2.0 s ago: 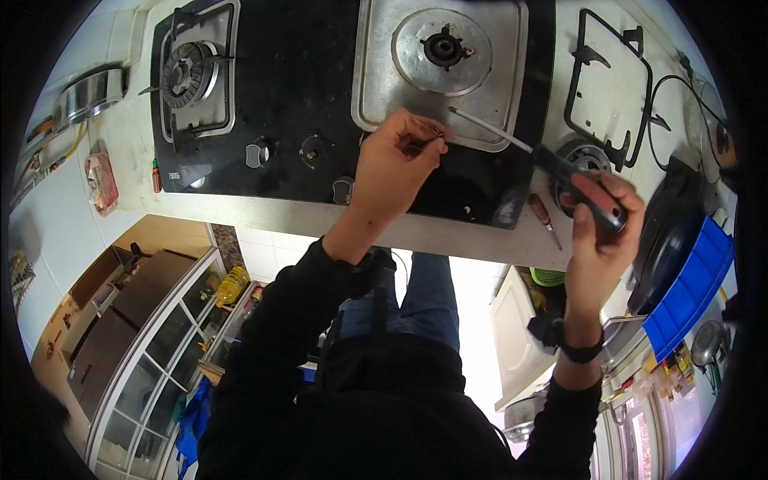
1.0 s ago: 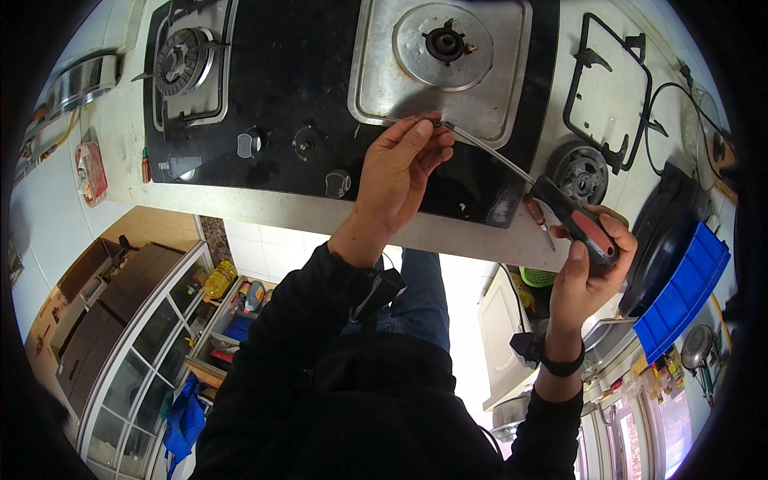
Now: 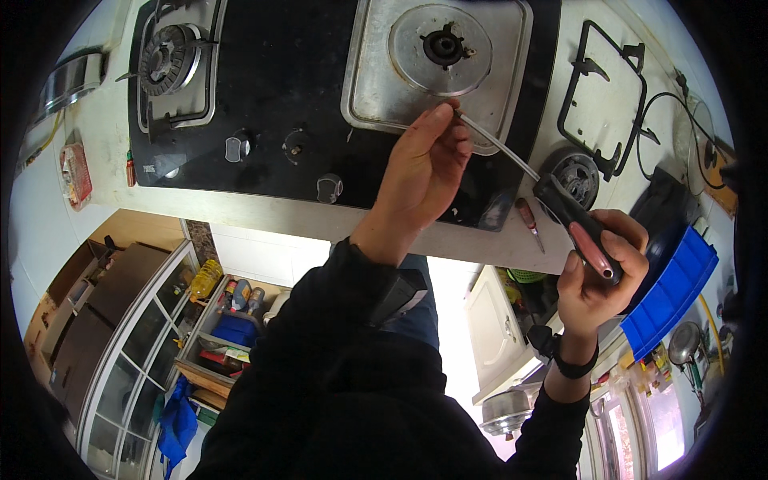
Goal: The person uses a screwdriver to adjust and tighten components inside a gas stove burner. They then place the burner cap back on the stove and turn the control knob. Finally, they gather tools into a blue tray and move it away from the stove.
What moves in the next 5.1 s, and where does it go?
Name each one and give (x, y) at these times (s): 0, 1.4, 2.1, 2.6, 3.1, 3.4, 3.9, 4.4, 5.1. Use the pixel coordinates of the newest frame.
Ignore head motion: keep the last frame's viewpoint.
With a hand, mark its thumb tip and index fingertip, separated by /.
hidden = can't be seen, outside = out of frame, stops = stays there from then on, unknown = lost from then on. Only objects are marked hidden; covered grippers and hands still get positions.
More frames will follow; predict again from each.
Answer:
large black and red screwdriver: (552, 194) (539, 109) (538, 102) (532, 100) (520, 97) stops
small dark screw: (456, 113) (475, 89) (470, 89) (470, 89) (471, 88) (474, 88) (471, 85) (472, 85) (448, 71)
left hand: (433, 109)/(451, 103) (464, 89)/(480, 83) (463, 92)/(477, 88) (461, 92)/(476, 89) (463, 91)/(479, 88) (466, 92)/(480, 86) (463, 89)/(478, 82) (465, 89)/(485, 84) (472, 86)/(492, 82)
right hand: (566, 247)/(605, 236) (588, 167)/(573, 116) (586, 152)/(570, 101) (583, 157)/(557, 100) (575, 177)/(535, 112) (572, 174)/(532, 110) (579, 166)/(535, 101) (581, 161)/(535, 95) (583, 159)/(534, 92)

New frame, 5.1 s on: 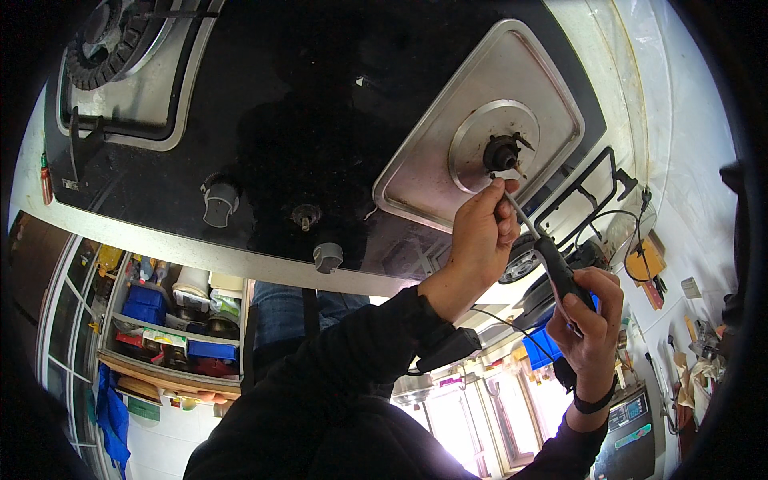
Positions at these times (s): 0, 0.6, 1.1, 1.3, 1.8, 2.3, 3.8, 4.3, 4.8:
left hand: (495, 180)/(513, 184) (501, 192)/(527, 199) (508, 193)/(526, 207) (505, 193)/(524, 207) (509, 192)/(526, 207) (508, 192)/(528, 204) (512, 190)/(526, 207) (480, 178)/(500, 181) (485, 172)/(501, 175)
right hand: (558, 304)/(567, 299) (555, 301)/(579, 286) (542, 309)/(575, 288) (542, 309)/(574, 286) (542, 310)/(577, 287) (555, 304)/(576, 280) (558, 302)/(586, 272) stops

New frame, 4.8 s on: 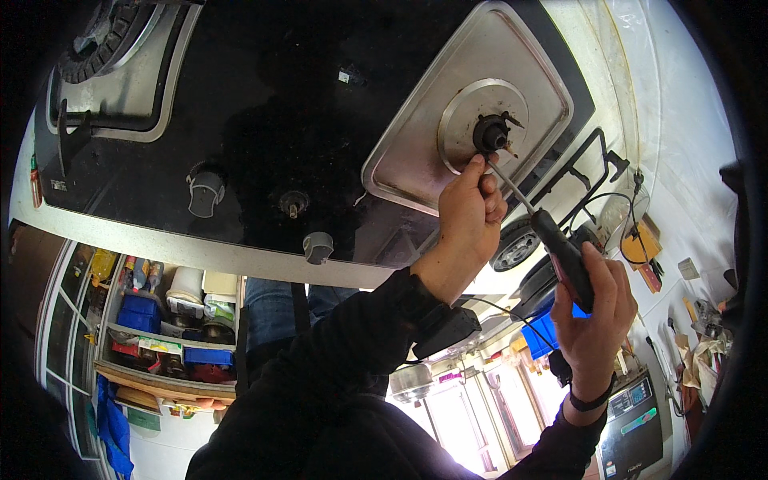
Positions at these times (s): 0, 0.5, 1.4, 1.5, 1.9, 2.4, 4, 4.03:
large black and red screwdriver: (546, 226) (556, 218) (557, 238) (542, 246) (535, 268) (525, 300) (584, 188) (583, 186)
small dark screw: (485, 158) (486, 157) hidden hidden hidden (467, 216) (463, 97) (463, 97)
left hand: (475, 156)/(491, 158) (475, 154)/(492, 157) (478, 155)/(469, 149) (480, 148)/(470, 146) (473, 168)/(468, 161) (464, 222)/(466, 209) (461, 104)/(464, 92) (461, 103)/(464, 91)
right hand: (557, 282)/(584, 243) (583, 269)/(601, 244) (573, 276)/(590, 262) (557, 281)/(573, 267) (544, 293)/(559, 282) (536, 329)/(545, 310) (621, 201)/(615, 176) (620, 198)/(614, 173)

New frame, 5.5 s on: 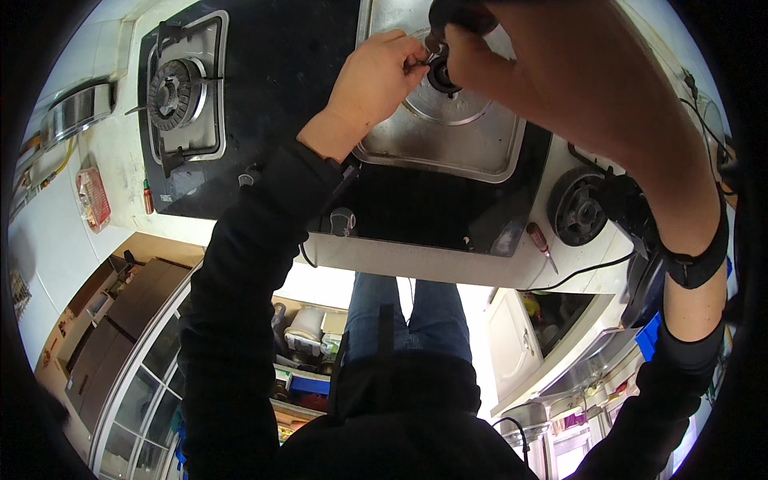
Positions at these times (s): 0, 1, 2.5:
large black and red screwdriver: (446, 22) (450, 29) (478, 46)
right hand: (448, 44)/outside (429, 24)/outside (488, 28)/(523, 16)

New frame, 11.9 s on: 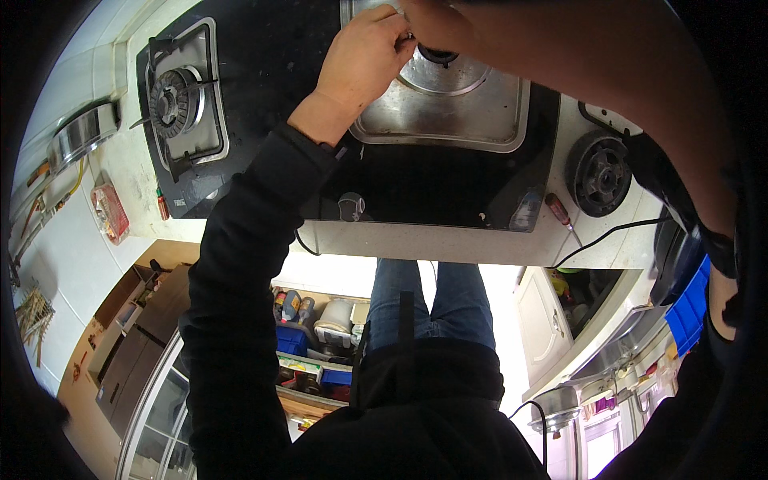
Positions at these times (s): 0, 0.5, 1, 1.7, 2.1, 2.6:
left hand: (397, 48)/(397, 38) (404, 50)/(399, 46) (439, 23)/outside (454, 26)/outside (463, 13)/outside (430, 27)/outside

